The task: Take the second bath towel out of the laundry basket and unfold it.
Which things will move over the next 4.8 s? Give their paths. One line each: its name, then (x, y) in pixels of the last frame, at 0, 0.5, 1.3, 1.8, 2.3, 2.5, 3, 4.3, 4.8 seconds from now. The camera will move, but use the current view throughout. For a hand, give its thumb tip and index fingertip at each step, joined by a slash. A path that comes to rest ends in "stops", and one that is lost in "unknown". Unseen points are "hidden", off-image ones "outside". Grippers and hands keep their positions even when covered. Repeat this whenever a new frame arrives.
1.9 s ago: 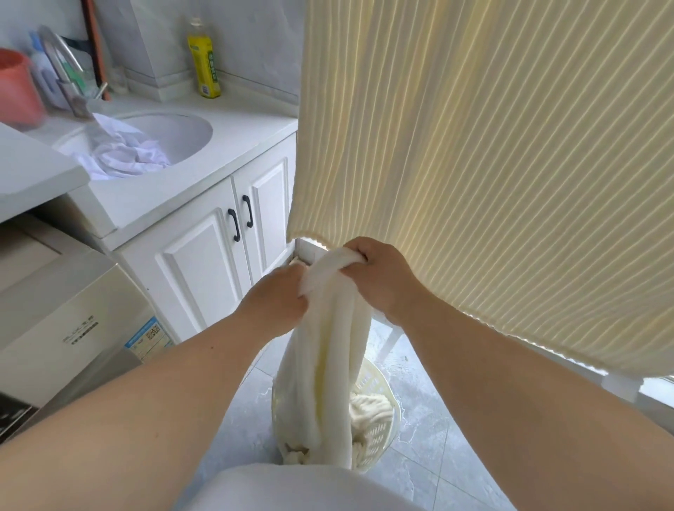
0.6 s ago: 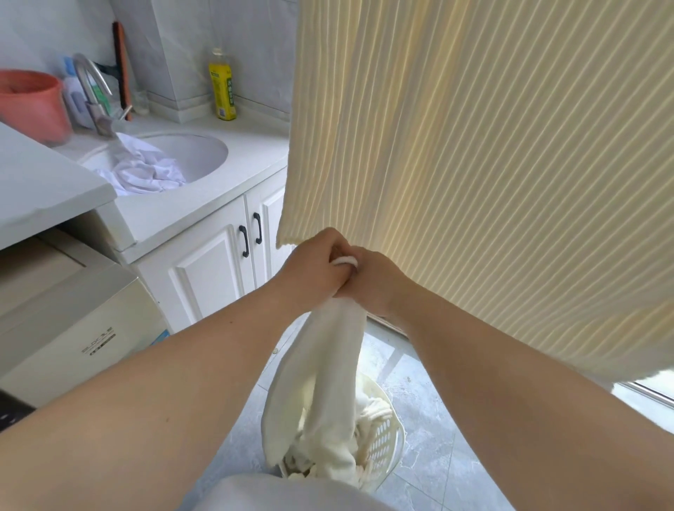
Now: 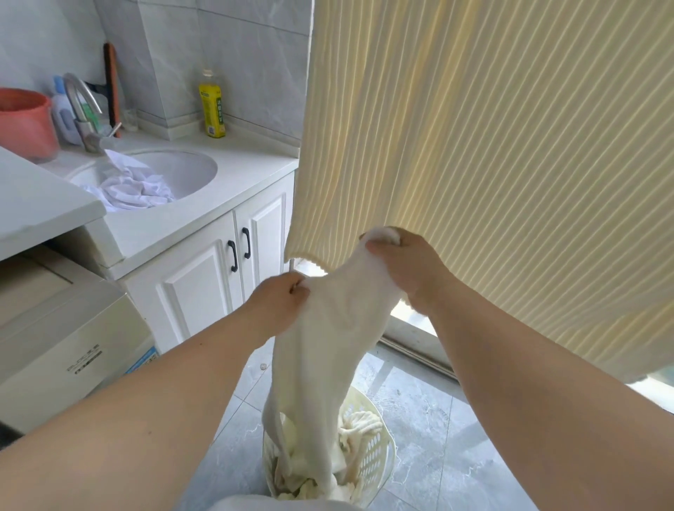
smooth pale yellow bath towel: (324, 348) (323, 367) (333, 381) (348, 343) (346, 346) (352, 282) (360, 289) outside outside
left hand: (302, 285)/(305, 300) (352, 258)/(336, 271) (349, 241)/(359, 247) (316, 314)/(316, 326) (393, 268)/(371, 197) (389, 329)/(366, 253) (371, 239)/(374, 220) (593, 364)/(582, 359) outside
right hand: (363, 243)/(359, 236) (340, 271)/(333, 265) (325, 294)/(320, 268) (363, 237)/(375, 249) (358, 216)/(353, 217) (364, 137)/(349, 147) (456, 246)/(452, 237) outside unknown

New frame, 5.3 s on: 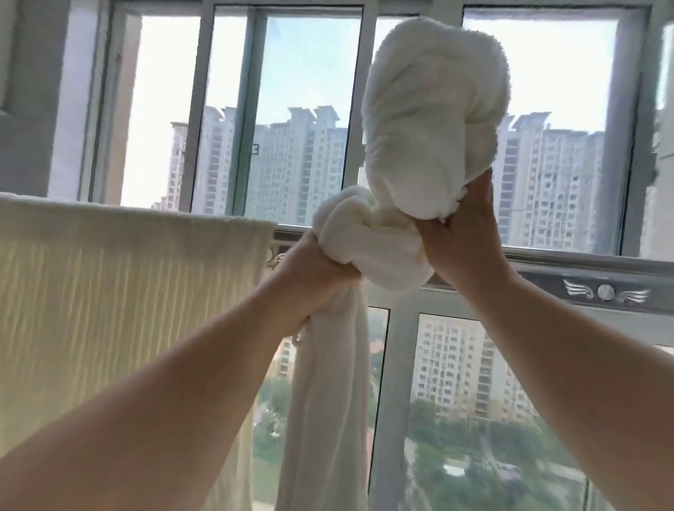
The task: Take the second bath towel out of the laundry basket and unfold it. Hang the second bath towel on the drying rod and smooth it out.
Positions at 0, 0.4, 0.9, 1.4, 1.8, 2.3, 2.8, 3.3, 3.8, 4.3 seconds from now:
smooth pale yellow bath towel: (374, 242) (416, 211) (358, 279) (365, 307) (393, 305) (392, 312) (372, 324) (344, 311) (322, 312) (369, 323)
left hand: (368, 278)/(363, 242) (399, 217)/(393, 198) (383, 220)/(378, 228) (386, 240)/(394, 236) (351, 207)/(350, 212) (331, 203)/(340, 203) (342, 238)/(330, 223) (276, 197)/(278, 196) (279, 213)/(282, 208) (375, 221)/(373, 212)
right hand: (409, 205)/(463, 148) (441, 185)/(488, 132) (411, 220)/(423, 214) (377, 219)/(380, 210) (436, 218)/(419, 213) (367, 229)/(369, 224) (342, 242)/(342, 232) (336, 228)/(348, 238) (303, 213)/(312, 227) (424, 215)/(445, 209)

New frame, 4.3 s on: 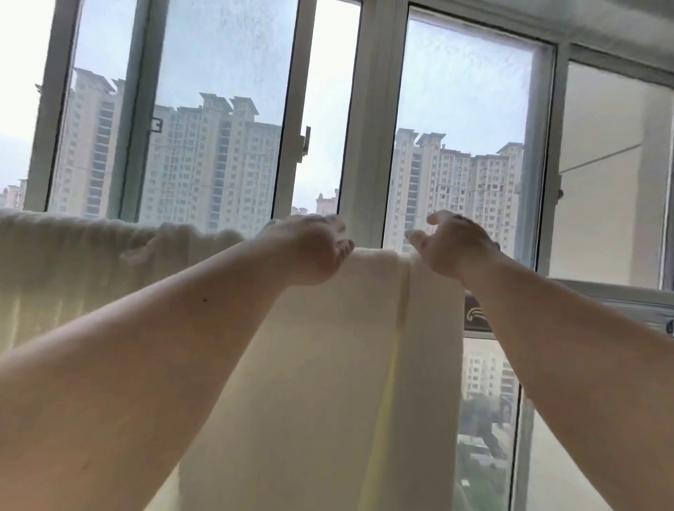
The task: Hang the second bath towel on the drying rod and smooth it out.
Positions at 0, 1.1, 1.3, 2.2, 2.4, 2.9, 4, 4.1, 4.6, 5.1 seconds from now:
smooth pale yellow bath towel: (342, 385) (417, 383) (420, 390) (445, 381) (444, 383) (459, 393) (383, 427) (386, 455) stops
left hand: (351, 237)/(342, 222) (422, 255)/(402, 258) (424, 253)/(406, 260) (395, 252)/(391, 254) (424, 243)/(421, 236) (476, 259)/(445, 243) (273, 240)/(249, 219) (289, 269)/(273, 236) outside unknown
right hand: (409, 229)/(428, 222) (503, 262)/(493, 263) (490, 264)/(465, 287) (588, 243)/(571, 243) (573, 259)/(558, 251) (504, 258)/(488, 253) (380, 231)/(386, 229) (366, 246)/(370, 233) outside/(219, 501) unknown

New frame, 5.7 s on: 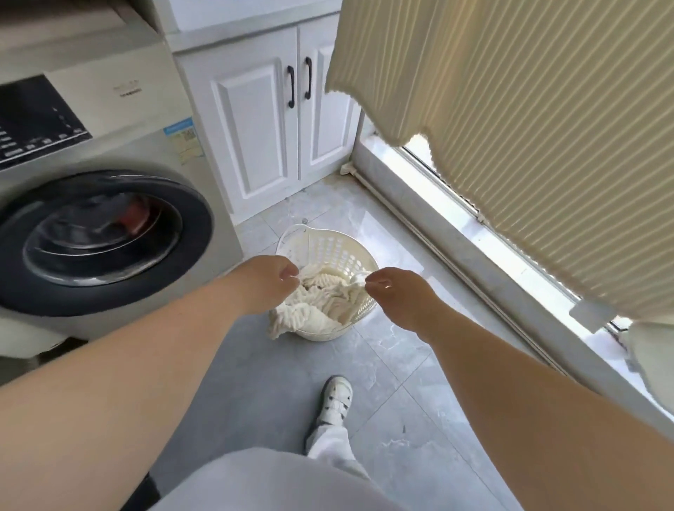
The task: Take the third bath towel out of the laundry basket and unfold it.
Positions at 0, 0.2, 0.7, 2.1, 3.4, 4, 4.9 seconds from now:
ribbed cream bath towel: (319, 300) (319, 300) (318, 293) (335, 216) (334, 150) (337, 141) (339, 158)
left hand: (295, 275)/(298, 276) (283, 273)/(284, 272) (292, 308)/(296, 303) (335, 101)/(364, 109) (378, 14)/outside outside outside/(367, 6)
right hand: (366, 280)/(362, 279) (357, 266)/(353, 271) (340, 292)/(337, 292) (338, 119)/(337, 111) outside outside outside

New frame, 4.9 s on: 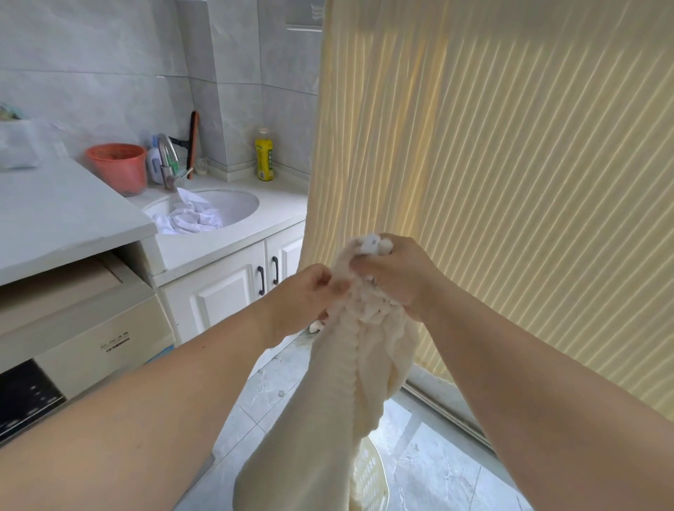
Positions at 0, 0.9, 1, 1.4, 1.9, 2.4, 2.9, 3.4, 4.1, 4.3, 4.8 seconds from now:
ribbed cream bath towel: (332, 385) (336, 379) (339, 368) (344, 340) (354, 364) (346, 297) (365, 281) (408, 268) (358, 291) (370, 296) (378, 278)
left hand: (354, 284)/(345, 291) (356, 246)/(349, 255) (340, 278)/(327, 287) (310, 320)/(313, 326) (327, 216)/(332, 217) (391, 326)/(372, 266) (359, 240)/(363, 232) (409, 317)/(413, 310) (373, 255)/(373, 242) (384, 192)/(394, 187) (423, 183)/(390, 140)
right hand: (353, 264)/(353, 261) (348, 267)/(344, 265) (355, 250)/(347, 251) (383, 221)/(372, 224) (335, 283)/(350, 216) (364, 140)/(345, 158) (476, 181)/(481, 179) (497, 53)/(487, 69) (461, 218)/(456, 212) (409, 235)/(409, 230) (387, 209)/(398, 180)

